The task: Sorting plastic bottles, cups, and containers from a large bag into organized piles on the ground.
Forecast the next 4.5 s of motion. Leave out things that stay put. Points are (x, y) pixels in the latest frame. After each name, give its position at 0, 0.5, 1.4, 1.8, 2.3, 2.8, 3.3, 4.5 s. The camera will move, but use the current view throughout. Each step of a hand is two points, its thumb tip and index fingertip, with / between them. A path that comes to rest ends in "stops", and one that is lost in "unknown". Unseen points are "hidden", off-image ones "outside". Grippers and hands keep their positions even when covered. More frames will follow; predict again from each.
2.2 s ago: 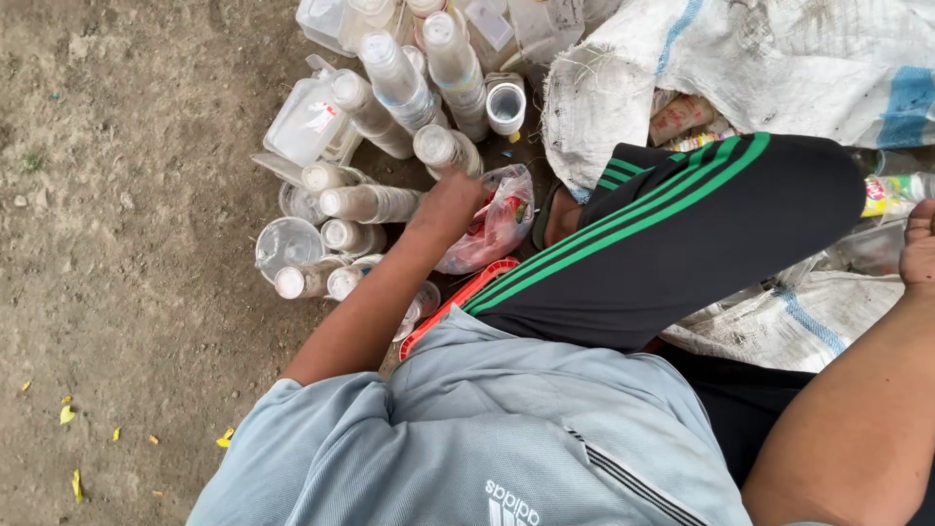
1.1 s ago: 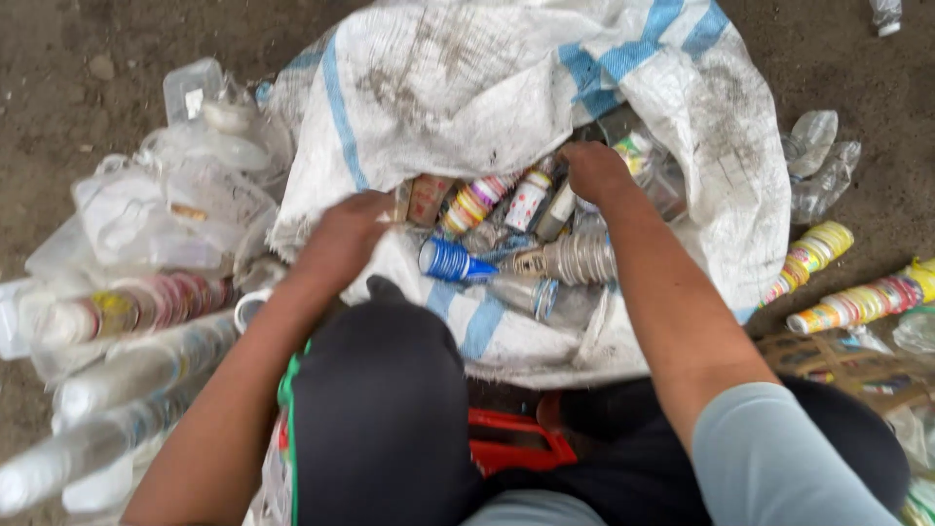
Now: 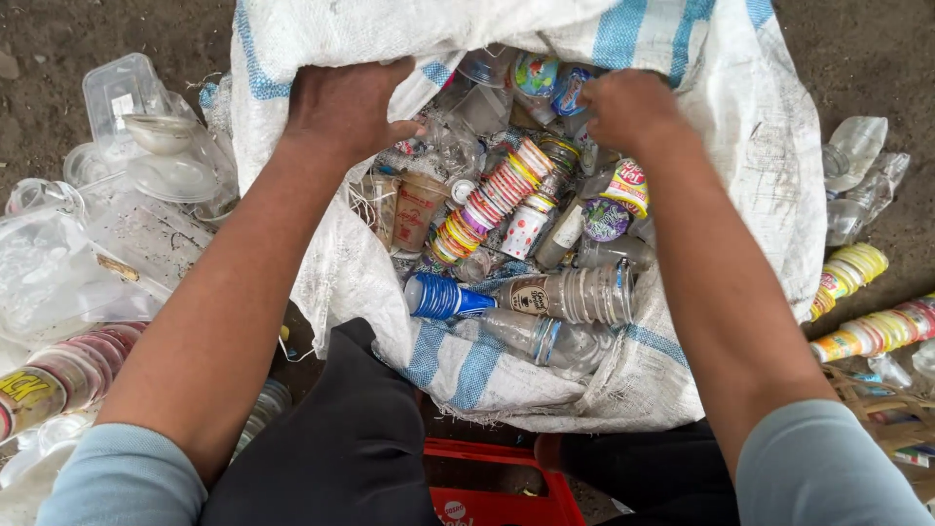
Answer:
large white woven sack with blue stripes: (533, 205) (527, 226) outside stops
clear plastic cup with blue rim: (573, 95) (587, 120) outside outside outside (656, 480) (667, 502) outside
blue printed film lid: (571, 91) (585, 117) (709, 522) outside (636, 522) (665, 469) (675, 492) (871, 469)
left hand: (418, 132)/(407, 69) (401, 18)/outside (678, 426)/(697, 316) (642, 444)/(647, 377) (630, 438)/(644, 390) (647, 398)/(670, 303) (639, 411)/(692, 329) (711, 430)/(651, 429)
right hand: (603, 123)/(585, 98) (592, 139)/(599, 77) (629, 470)/(712, 369) (640, 480)/(638, 461) (650, 458)/(636, 438) (673, 390)/(661, 389) (686, 396)/(670, 392) (850, 329)/(803, 354)

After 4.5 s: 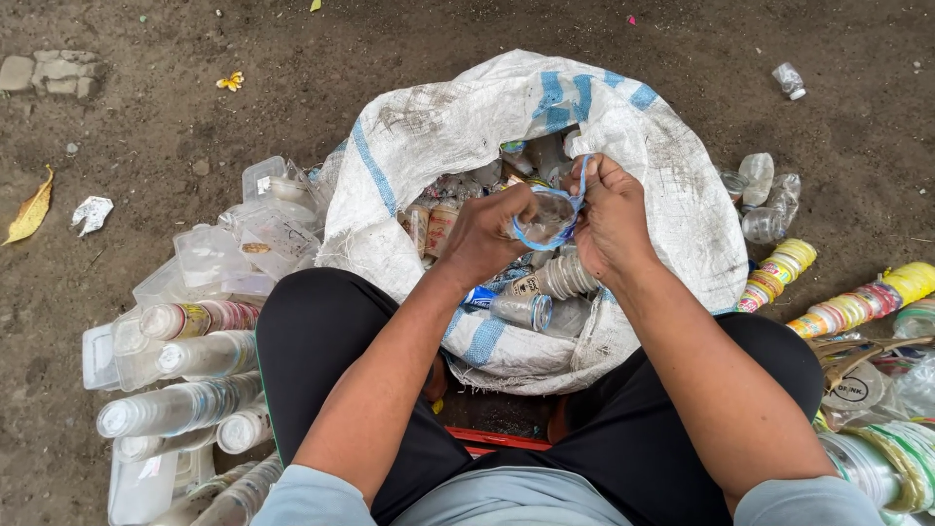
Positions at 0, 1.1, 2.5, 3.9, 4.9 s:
clear plastic cup with blue rim: (544, 218) (509, 255) (520, 195) (531, 214) (525, 227)
blue printed film lid: (581, 178) (692, 122) hidden hidden hidden
left hand: (558, 233)/(520, 225) (490, 274)/(493, 261) (511, 228)/(505, 185) (510, 176)/(506, 177) (499, 176)/(496, 190)
right hand: (589, 156)/(576, 172) (696, 121)/(690, 121) (559, 216)/(549, 215) (552, 187)/(569, 201) (532, 199)/(535, 201)

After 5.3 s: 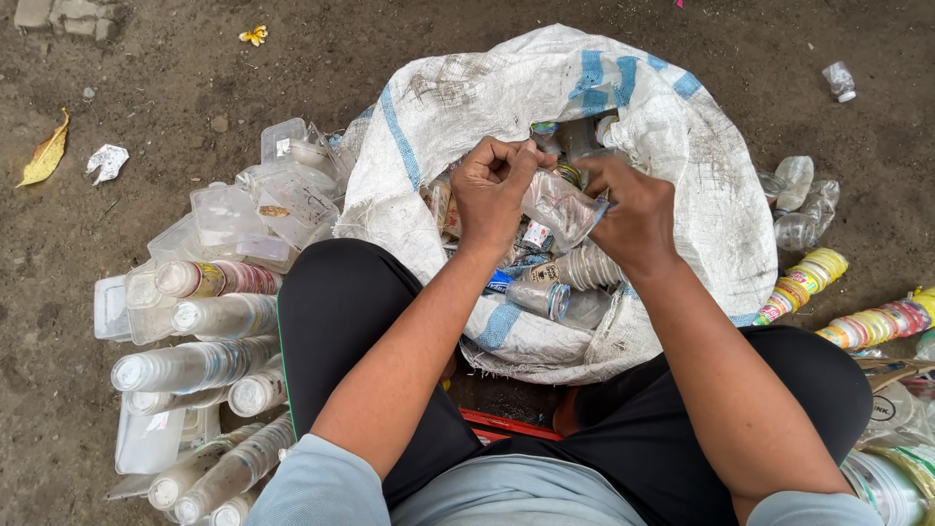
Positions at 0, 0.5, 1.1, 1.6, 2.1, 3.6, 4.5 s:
clear plastic cup with blue rim: (564, 206) (534, 176) (540, 186) (546, 187) (558, 202) (472, 152) (504, 127)
short stack of clear plastic cups: (539, 298) (539, 298) (539, 298) (539, 298) (539, 298) (581, 183) (549, 161)
left hand: (534, 146)/(526, 171) (494, 121)/(478, 135) (499, 119)/(473, 128) (528, 129)/(503, 117) (544, 141)/(519, 107) (419, 103)/(407, 110) (526, 108)/(473, 77)
right hand: (565, 183)/(579, 175) (556, 188)/(578, 169) (538, 226)/(532, 223) (565, 191)/(601, 173) (587, 203)/(590, 201) (607, 213)/(622, 163) (540, 172)/(587, 122)

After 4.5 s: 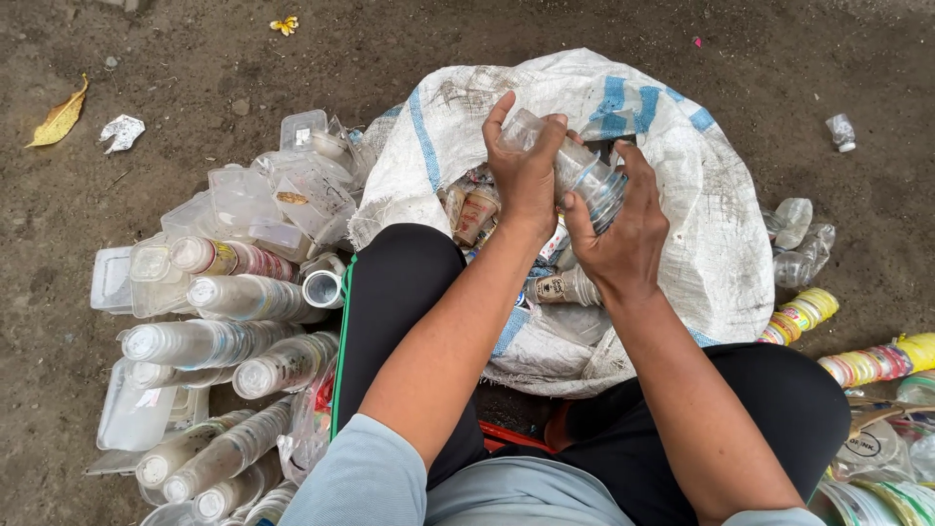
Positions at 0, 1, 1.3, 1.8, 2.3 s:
clear plastic cup with blue rim: (538, 142) (552, 135) (571, 132) (568, 145) hidden
short stack of clear plastic cups: (584, 178) (589, 164) (608, 164) (598, 174) (569, 228)
left hand: (564, 125)/(512, 91) (597, 139)/(533, 92) (624, 161)/(553, 69) (617, 167)/(565, 94) (488, 121)/(436, 95)
right hand: (574, 188)/(626, 144) (582, 191)/(618, 161) (606, 194)/(621, 185) (616, 190)/(595, 177) (555, 240)/(600, 218)

